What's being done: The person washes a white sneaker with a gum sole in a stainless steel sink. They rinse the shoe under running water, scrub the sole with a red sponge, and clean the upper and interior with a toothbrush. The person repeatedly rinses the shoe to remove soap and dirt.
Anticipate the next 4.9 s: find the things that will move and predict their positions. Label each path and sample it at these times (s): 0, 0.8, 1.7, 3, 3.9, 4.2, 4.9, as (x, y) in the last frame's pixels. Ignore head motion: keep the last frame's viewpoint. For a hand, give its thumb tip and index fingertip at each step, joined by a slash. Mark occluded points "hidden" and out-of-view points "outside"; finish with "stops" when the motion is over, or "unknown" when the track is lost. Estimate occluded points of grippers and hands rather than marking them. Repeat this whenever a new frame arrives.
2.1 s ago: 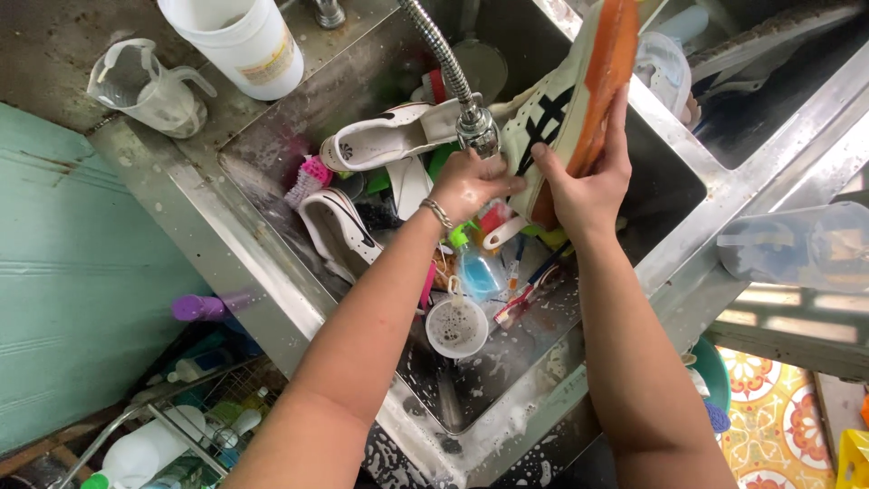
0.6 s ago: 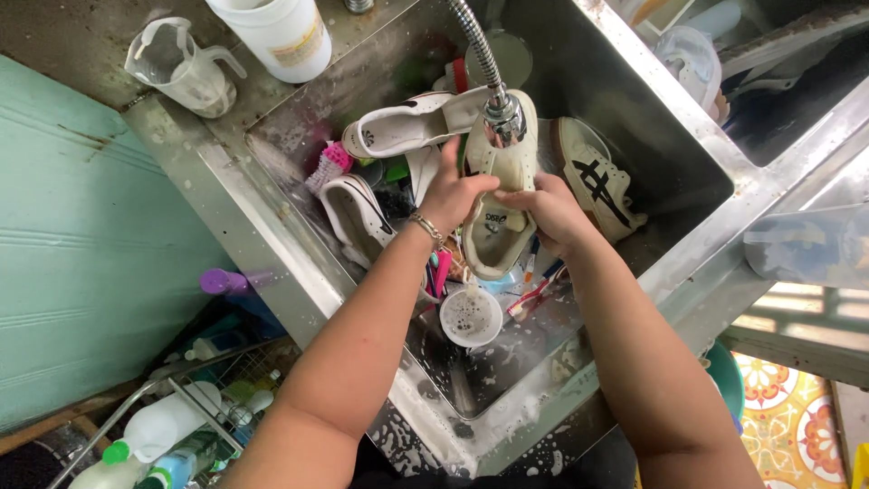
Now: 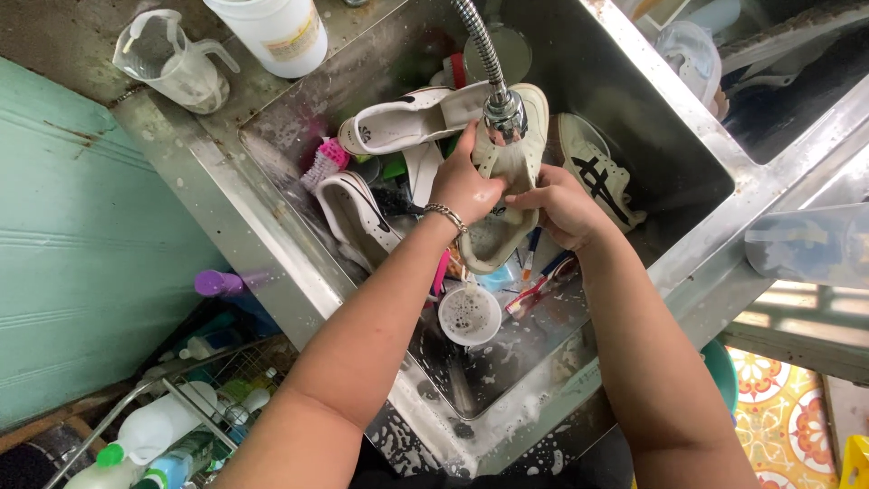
white sneaker with black stripes and gum sole: (505, 177) (509, 179) (507, 197) (550, 146) (613, 122) (640, 119) (648, 117)
left hand: (509, 176)/(477, 122) (501, 188)/(483, 125) (508, 188)/(494, 159) (513, 147)/(507, 175) (519, 175)/(509, 172) (500, 170)/(510, 176) (527, 178)/(527, 173)
right hand: (506, 198)/(504, 184) (492, 198)/(514, 158) (512, 218)/(513, 201) (542, 161)/(556, 155) (594, 127)/(634, 120) (615, 123)/(679, 104) (619, 119)/(672, 120)

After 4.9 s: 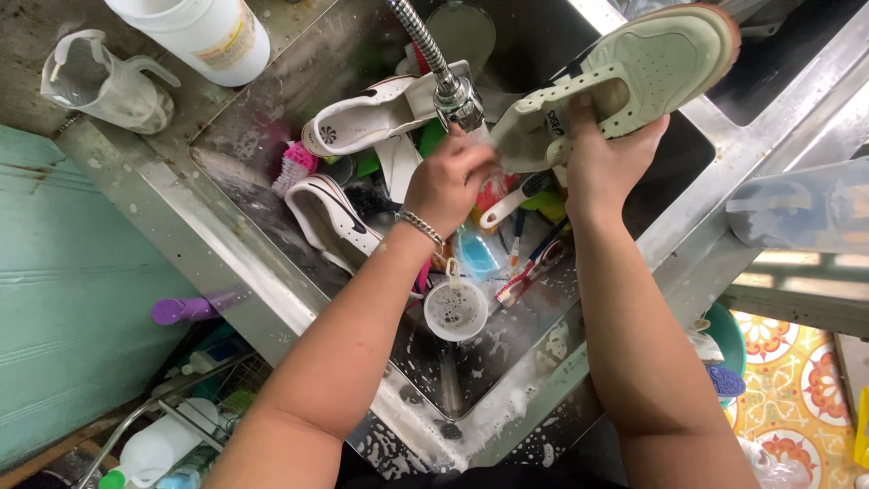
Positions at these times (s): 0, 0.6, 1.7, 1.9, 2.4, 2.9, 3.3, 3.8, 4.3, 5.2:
white sneaker with black stripes and gum sole: (614, 90) (566, 112) (636, 91) (617, 95) (553, 107) (566, 117) (560, 118) (570, 122) (562, 134) (597, 144)
left hand: (497, 167)/(495, 161) (482, 211)/(484, 200) (455, 147)/(457, 144) (494, 180)/(507, 150) (477, 195)/(488, 184) (495, 180)/(496, 178) (482, 166)/(489, 166) (464, 153)/(468, 154) (506, 176)/(522, 160) (505, 188)/(487, 193)
right hand: (583, 96)/(640, 90) (542, 120)/(588, 107) (605, 88)/(665, 75) (585, 99)/(643, 83) (537, 119)/(583, 112) (553, 110)/(596, 114) (546, 122)/(588, 113) (573, 123)/(607, 108) (558, 96)/(603, 99) (596, 135)/(602, 88)

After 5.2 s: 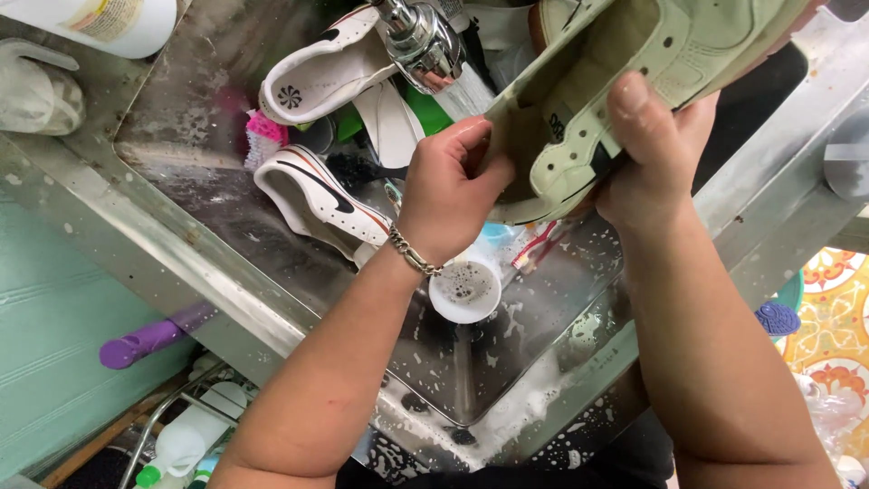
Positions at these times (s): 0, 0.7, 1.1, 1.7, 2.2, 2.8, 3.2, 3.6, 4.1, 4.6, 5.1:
white sneaker with black stripes and gum sole: (625, 95) (643, 88) (644, 86) (583, 88) (388, 269) (422, 312) (423, 322) (426, 323) (411, 329) (378, 305) (368, 288)
left hand: (500, 162)/(474, 174) (493, 170)/(508, 121) (493, 159)/(508, 117) (518, 193)/(439, 73) (261, 204)/(282, 174) (396, 214)/(393, 191) (382, 217)/(388, 197) (393, 221)/(394, 200) (349, 235)/(367, 202) (296, 213)/(327, 180) (283, 193)/(302, 159)
right hand: (623, 87)/(633, 5) (802, 49)/outside (806, 34)/outside (716, 75)/(616, 17) (469, 331)/(460, 300) (439, 248)/(424, 237) (444, 253)/(434, 245) (443, 257)/(448, 263) (508, 157)/(530, 147) (486, 157)/(495, 149) (458, 177)/(467, 162)

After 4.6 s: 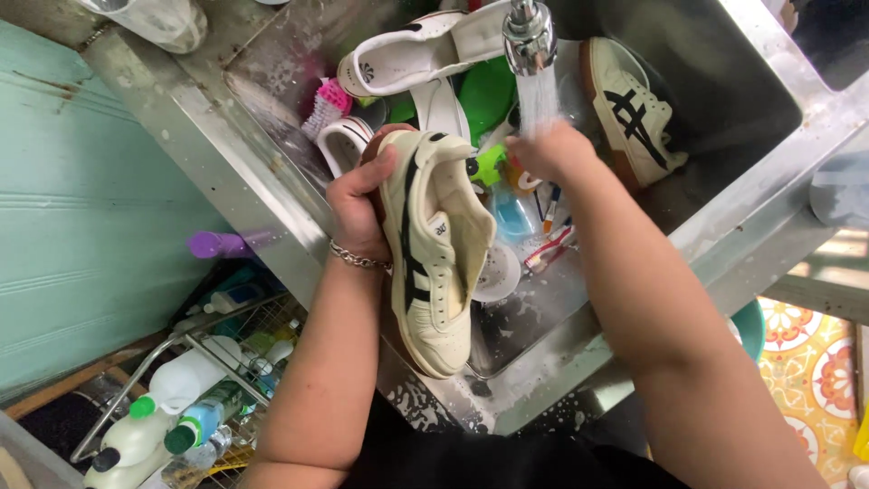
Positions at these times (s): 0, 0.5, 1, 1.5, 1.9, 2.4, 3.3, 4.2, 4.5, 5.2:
white sneaker with black stripes and gum sole: (434, 249) (420, 239) (424, 229) (425, 229) (422, 225) (418, 233) (448, 261) (484, 315) stops
white and orange scrub brush with dark bristles: (551, 163) (551, 163) (551, 163) (551, 163) (551, 163) (554, 186) (604, 236) (568, 299) (584, 295) (559, 310)
left hand: (387, 150)/(411, 132) (370, 137)/(385, 114) (367, 129)/(381, 103) (339, 139)/(359, 125) (333, 125)/(361, 119) (357, 112)/(389, 104) (446, 144)/(465, 156) (520, 219)/(521, 217) (521, 228)/(522, 230) (518, 232)/(523, 236)
right hand: (526, 156)/(531, 153) (485, 179)/(495, 167) (480, 136)/(499, 118) outside outside (534, 159)/(560, 151) (609, 263)/(614, 219) (546, 299)/(550, 289) (566, 304)/(573, 287) (543, 319)/(542, 308)

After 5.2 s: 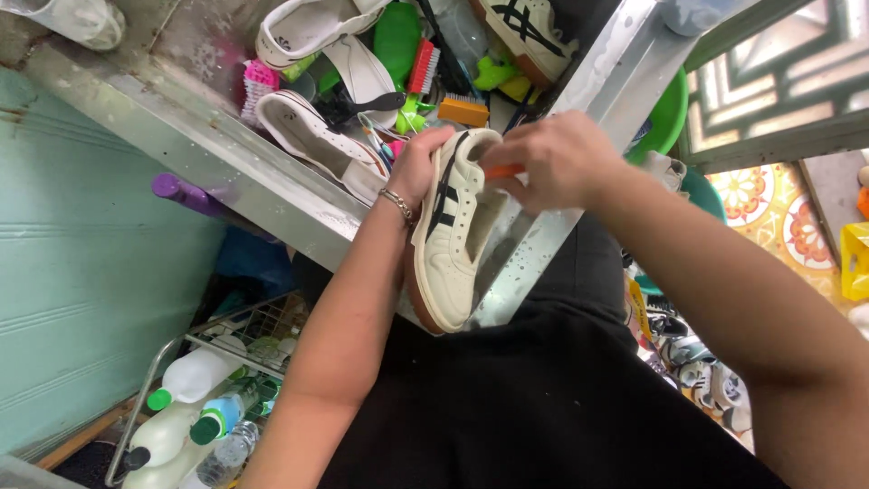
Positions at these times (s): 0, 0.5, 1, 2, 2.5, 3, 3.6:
white sneaker with black stripes and gum sole: (452, 228) (453, 230) (452, 229) (453, 226) (450, 227) (455, 226) (416, 147)
white and orange scrub brush with dark bristles: (500, 171) (521, 156) (502, 176) (517, 156) (600, 94) (502, 118) (464, 86)
left hand: (456, 135)/(464, 143) (452, 133)/(461, 140) (446, 130)/(456, 135) (445, 126)/(457, 128) (435, 123)/(450, 119) (438, 120)/(454, 113) (325, 102)/(341, 90)
right hand: (492, 190)/(489, 181) (513, 170)/(509, 160) (496, 195)/(492, 182) (509, 166)/(513, 155) (583, 105)/(585, 82) (480, 164)/(496, 108) (485, 150)/(477, 106)

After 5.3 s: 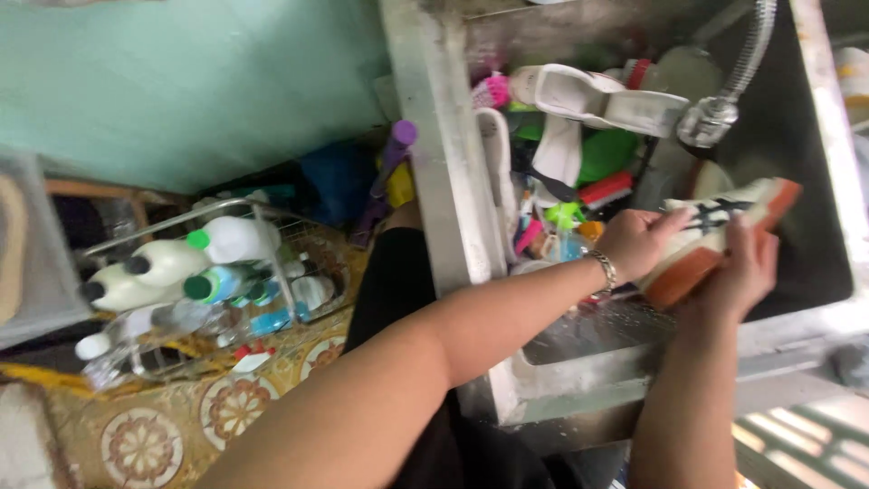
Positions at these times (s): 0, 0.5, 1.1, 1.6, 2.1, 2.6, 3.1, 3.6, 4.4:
white sneaker with black stripes and gum sole: (717, 238) (675, 267) (525, 220) (457, 256) (451, 238) (577, 231) (621, 216) (612, 201) (725, 160)
left hand: (690, 214)/(659, 253) (696, 304)/(688, 251) (535, 343)/(528, 319) (485, 346)/(454, 300) (486, 327)/(441, 319) (577, 347)/(558, 296) (686, 0)/(666, 3) unknown

